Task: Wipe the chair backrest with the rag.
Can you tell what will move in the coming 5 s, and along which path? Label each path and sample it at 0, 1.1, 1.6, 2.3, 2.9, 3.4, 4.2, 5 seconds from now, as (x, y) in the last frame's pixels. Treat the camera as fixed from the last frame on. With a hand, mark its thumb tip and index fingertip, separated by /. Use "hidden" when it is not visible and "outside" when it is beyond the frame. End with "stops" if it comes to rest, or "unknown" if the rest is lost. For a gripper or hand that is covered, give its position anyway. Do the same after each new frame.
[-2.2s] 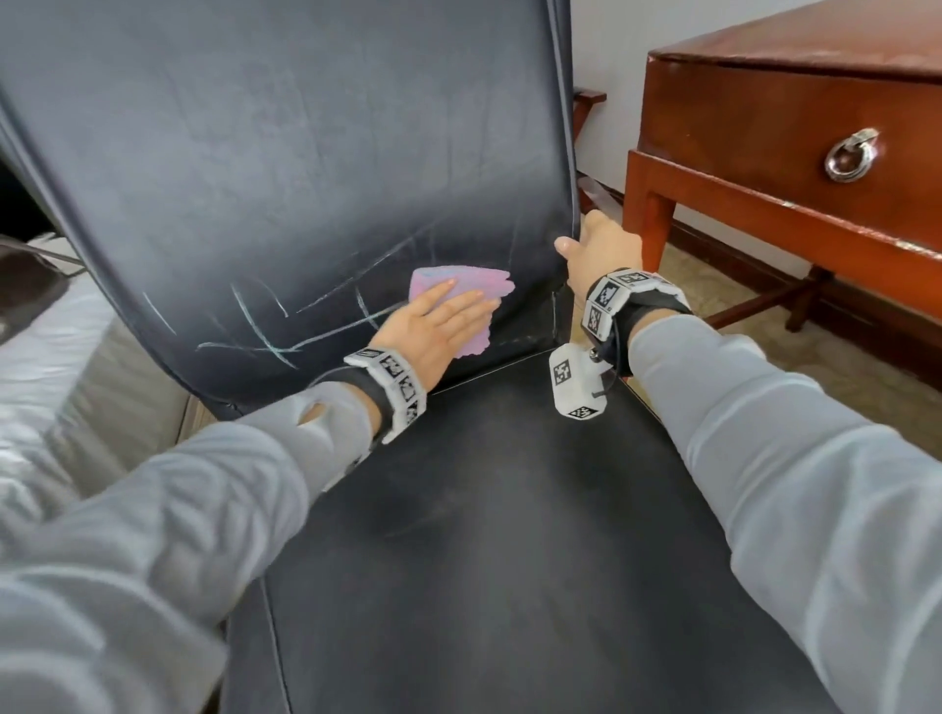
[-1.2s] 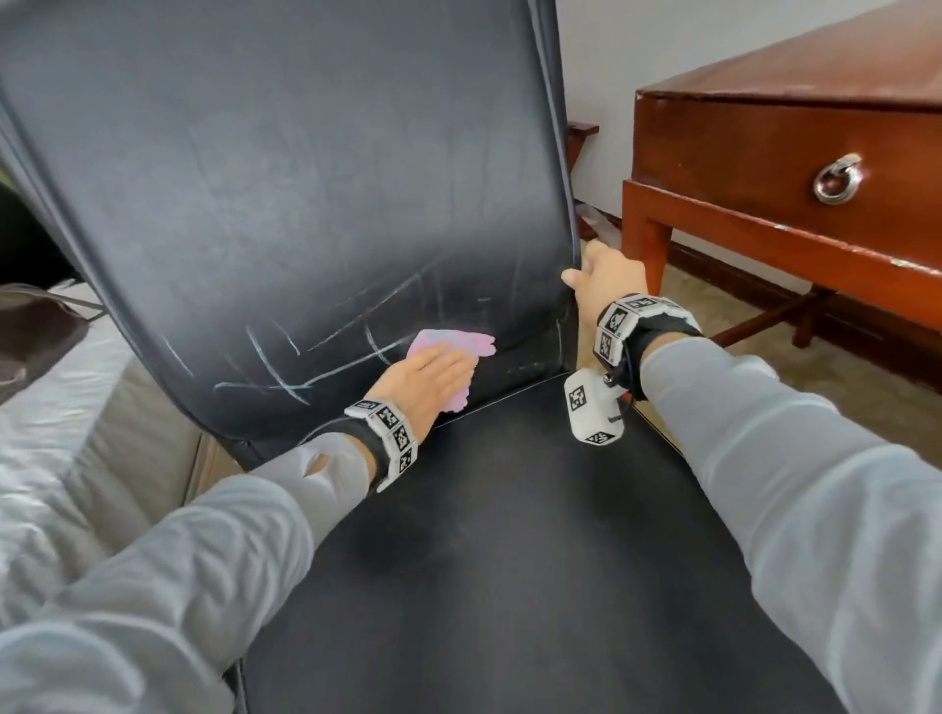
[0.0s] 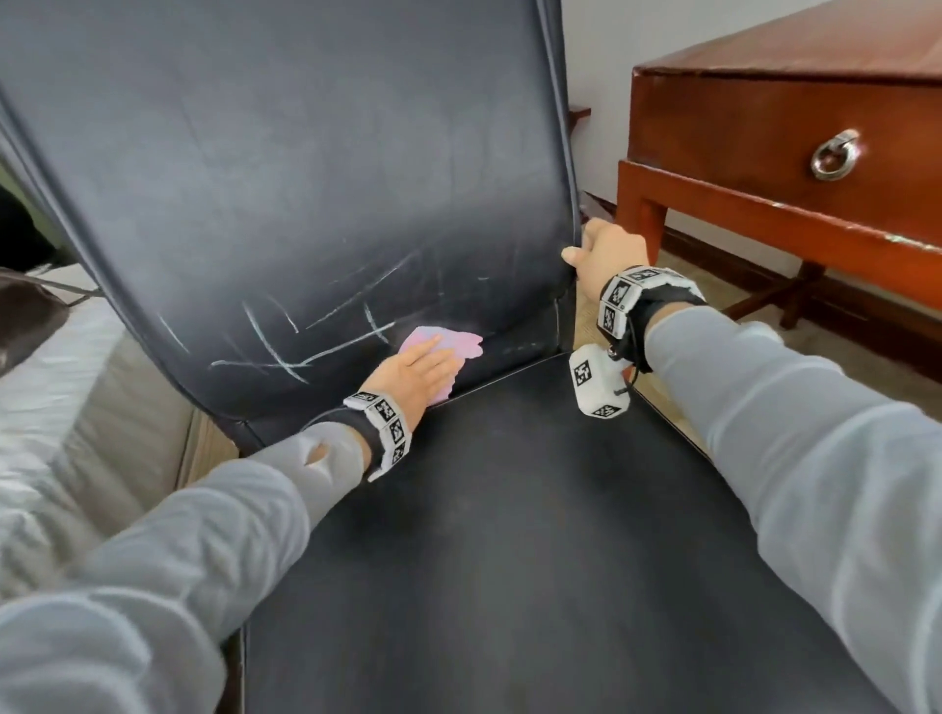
pink-purple rag: (439, 355) (490, 343) (479, 340) (365, 377) (340, 369) (351, 349) (324, 343) (270, 341)
black leather swivel chair: (419, 375) (419, 375) (419, 375) (436, 385) (435, 380) (431, 381) (404, 387) (412, 388)
left hand: (423, 402)/(457, 359) (488, 342)/(503, 360) (483, 341)/(494, 363) (347, 417)/(383, 384) (316, 419)/(363, 372) (332, 399)/(376, 347) (254, 399)/(254, 374) (245, 389)/(182, 332)
right hand: (569, 248)/(588, 253) (571, 245)/(587, 238) (566, 245)/(583, 237) (511, 297)/(593, 251) (503, 276)/(597, 235) (500, 282)/(590, 231) (336, 406)/(306, 332) (306, 378)/(229, 334)

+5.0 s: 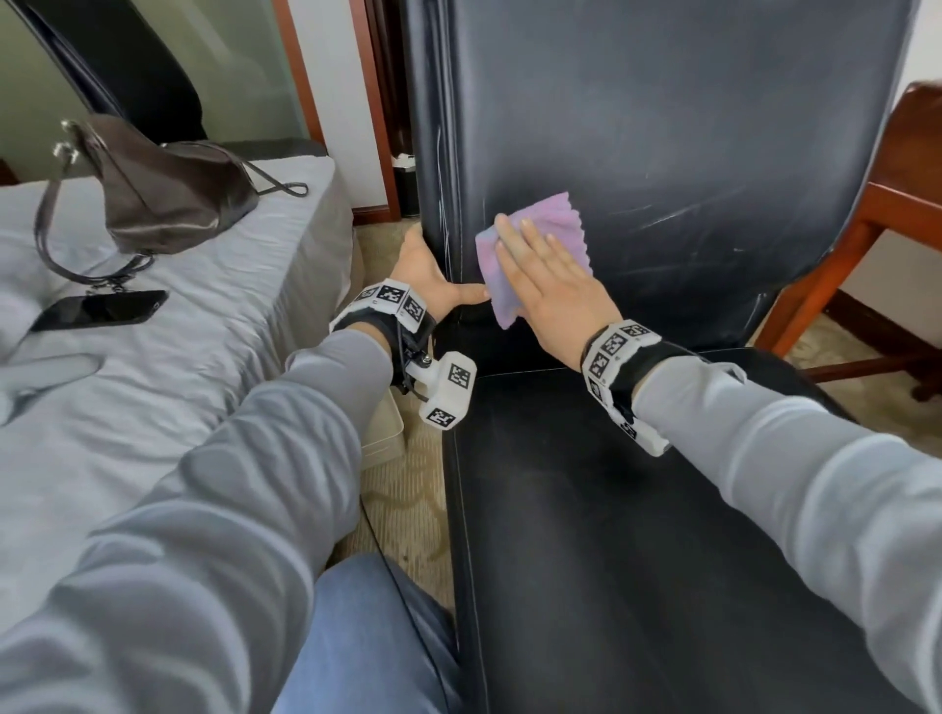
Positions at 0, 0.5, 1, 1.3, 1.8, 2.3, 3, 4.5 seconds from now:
pink-purple rag: (533, 253) (533, 242) (536, 247) (517, 210) (588, 217) (585, 267) (690, 234) (517, 319)
left hand: (499, 291)/(432, 230) (490, 292)/(428, 231) (499, 292)/(429, 235) (488, 292)/(424, 233) (486, 290)/(422, 233) (488, 290)/(418, 235) (485, 290)/(420, 237) (467, 309)/(383, 259)
right hand: (544, 297)/(505, 236) (516, 294)/(515, 218) (518, 297)/(512, 224) (509, 280)/(492, 190) (607, 277)/(570, 217) (605, 286)/(590, 265) (711, 217)/(712, 210) (526, 299)/(524, 300)

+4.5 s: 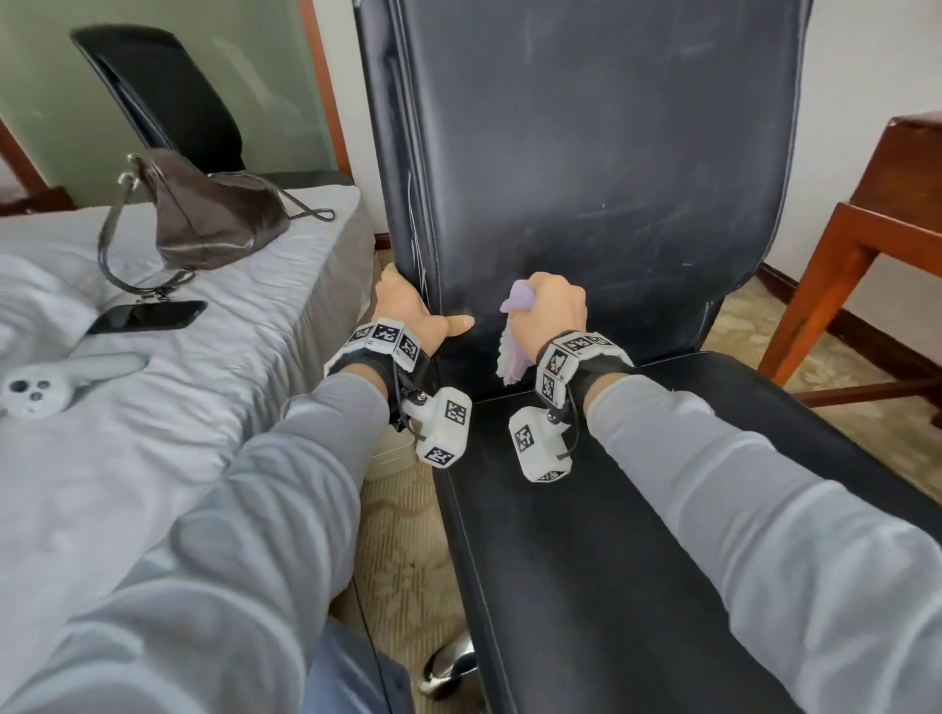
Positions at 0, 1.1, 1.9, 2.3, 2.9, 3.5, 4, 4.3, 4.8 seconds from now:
pink-purple rag: (517, 327) (398, 275) (360, 186) (350, 162) (363, 213) (370, 232) (414, 408) (408, 340) (343, 281)
black leather swivel chair: (596, 346) (497, 352) (489, 386) (486, 387) (478, 392) (463, 402) (456, 414) (454, 409) (456, 402)
left hand: (472, 318)/(398, 273) (435, 383)/(343, 328) (354, 320)/(347, 315) (350, 323)/(343, 318) (350, 327)/(343, 322) (349, 309)/(340, 322) (343, 312)/(334, 323) (340, 318)/(332, 328) (343, 315)/(329, 329)
right hand: (524, 309)/(523, 310) (413, 308)/(386, 267) (354, 238)/(363, 223) (352, 220)/(358, 193) (347, 268)/(362, 251) (370, 303)/(371, 267) (420, 459)/(409, 415) (403, 398)/(388, 343) (373, 318)/(339, 285)

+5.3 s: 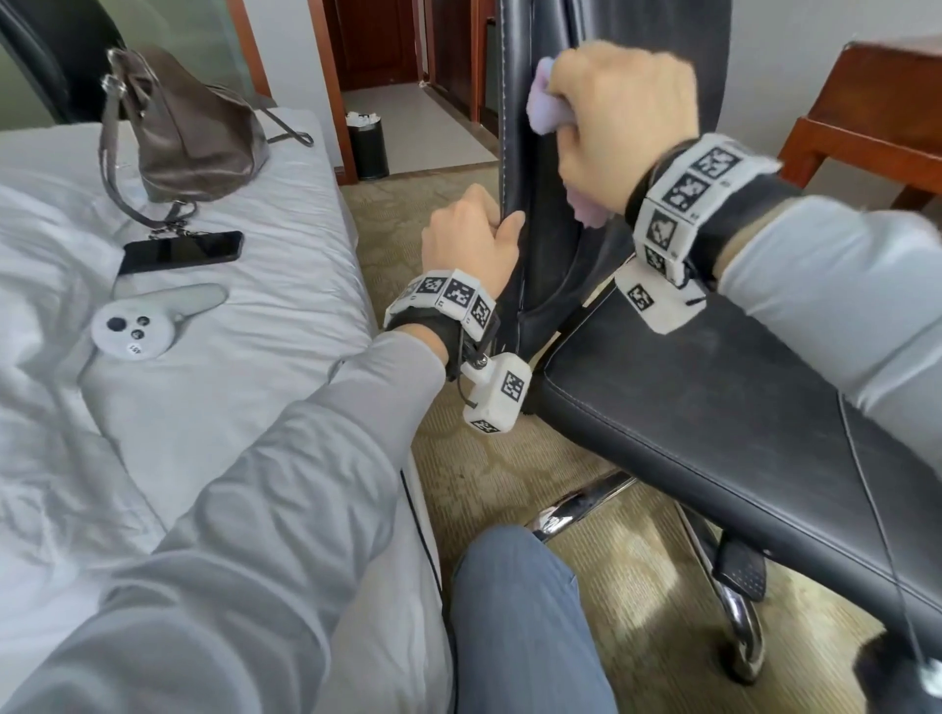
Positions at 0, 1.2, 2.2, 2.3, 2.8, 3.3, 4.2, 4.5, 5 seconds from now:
pink-purple rag: (562, 133) (579, 308) (579, 250) (573, 282) (584, 250) (551, 300) (610, 240) (619, 179) (645, 151)
black leather swivel chair: (640, 280) (635, 269) (651, 273) stops
left hand: (517, 208)/(495, 224) (511, 199)/(489, 213) (500, 194)/(474, 197) (499, 194)/(474, 197) (496, 191)/(474, 194) (497, 192)/(475, 198) (500, 199)/(479, 206) stops
right hand: (583, 150)/(560, 127) (614, 325)/(594, 312) (596, 245)/(602, 223) (583, 272)/(584, 257) (597, 232)/(602, 224) (563, 273)/(568, 276) (628, 210)/(628, 204) (634, 169)/(634, 162) (641, 180)/(621, 173)

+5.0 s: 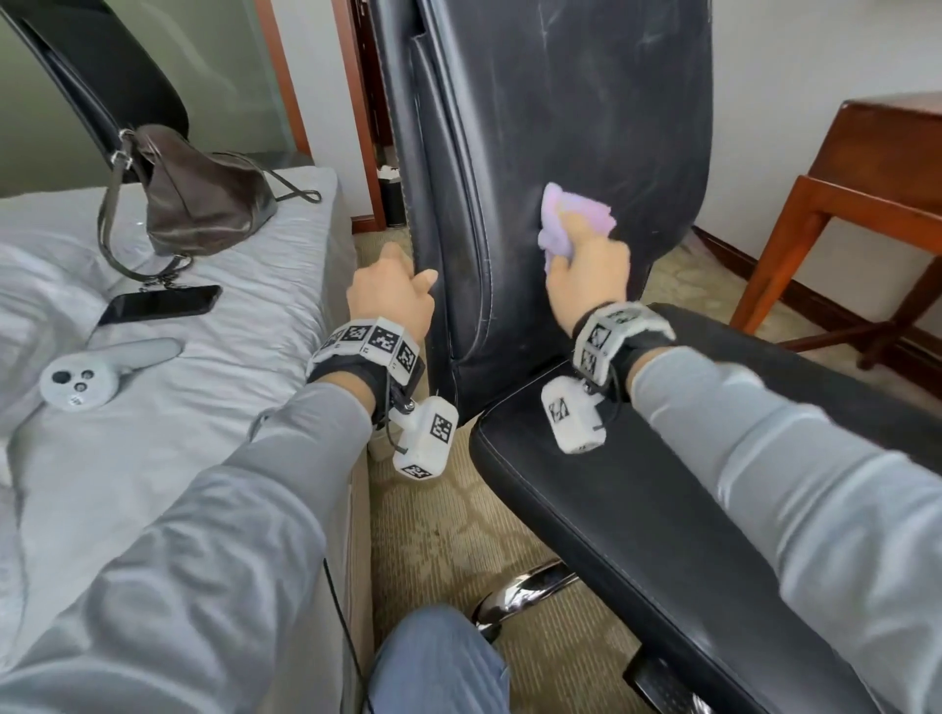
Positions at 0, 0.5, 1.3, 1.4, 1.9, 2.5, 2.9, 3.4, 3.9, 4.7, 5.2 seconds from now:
pink-purple rag: (570, 222) (700, 335) (826, 338) (853, 339) outside outside outside outside outside outside outside
black leather swivel chair: (589, 339) (642, 332) (696, 316) (709, 315) (762, 324) (800, 341) (866, 350) (888, 376) (935, 391) outside outside
left hand: (425, 270)/(405, 274) (566, 325)/(550, 311) (580, 510)/(622, 422) (585, 481)/(625, 409) (871, 565)/(860, 492) (840, 550)/(847, 512) outside/(893, 484) (914, 619)/(931, 533) (893, 637)/outside outside outside
right hand: (565, 251)/(550, 243) (699, 304)/(689, 335) (831, 303)/(824, 337) (854, 297)/(847, 339) outside outside outside outside outside outside outside

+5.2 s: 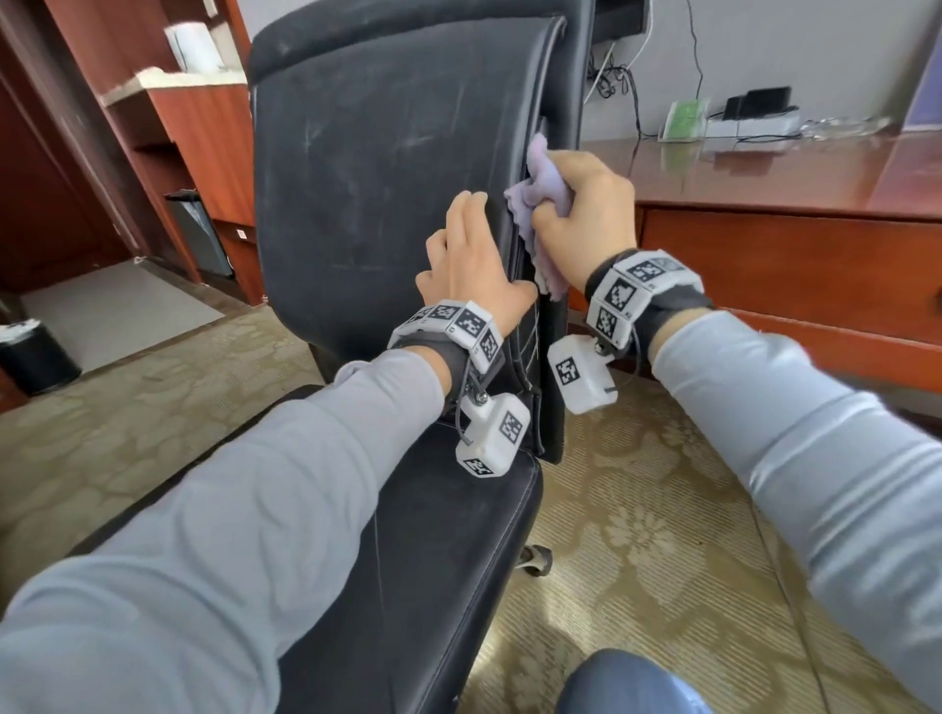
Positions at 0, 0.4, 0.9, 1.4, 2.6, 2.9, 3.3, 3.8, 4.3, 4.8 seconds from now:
pink-purple rag: (537, 210) (539, 263) (534, 330) (528, 340) (549, 468) (538, 500) (554, 525) (599, 429) (548, 589) (579, 565)
black leather swivel chair: (405, 390) (392, 383) (393, 393) (400, 381) (431, 442) (404, 442) (409, 473) (442, 512) (417, 512) (432, 522)
left hand: (530, 284)/(482, 200) (518, 294)/(464, 208) (511, 325)/(510, 258) (503, 305)/(529, 296) (533, 431)/(533, 424) (516, 455)/(524, 448) (526, 539)/(547, 491) (560, 393)/(550, 373) (530, 512)/(523, 512) (551, 593)/(545, 522)
right hand: (549, 205)/(534, 193) (543, 240)/(537, 247) (537, 326)/(531, 307) (564, 313)/(557, 280) (585, 407)/(621, 394) (595, 433)/(627, 421) (598, 473)/(626, 458) (595, 482)/(631, 477) (606, 489)/(624, 472) (596, 436)/(634, 469)

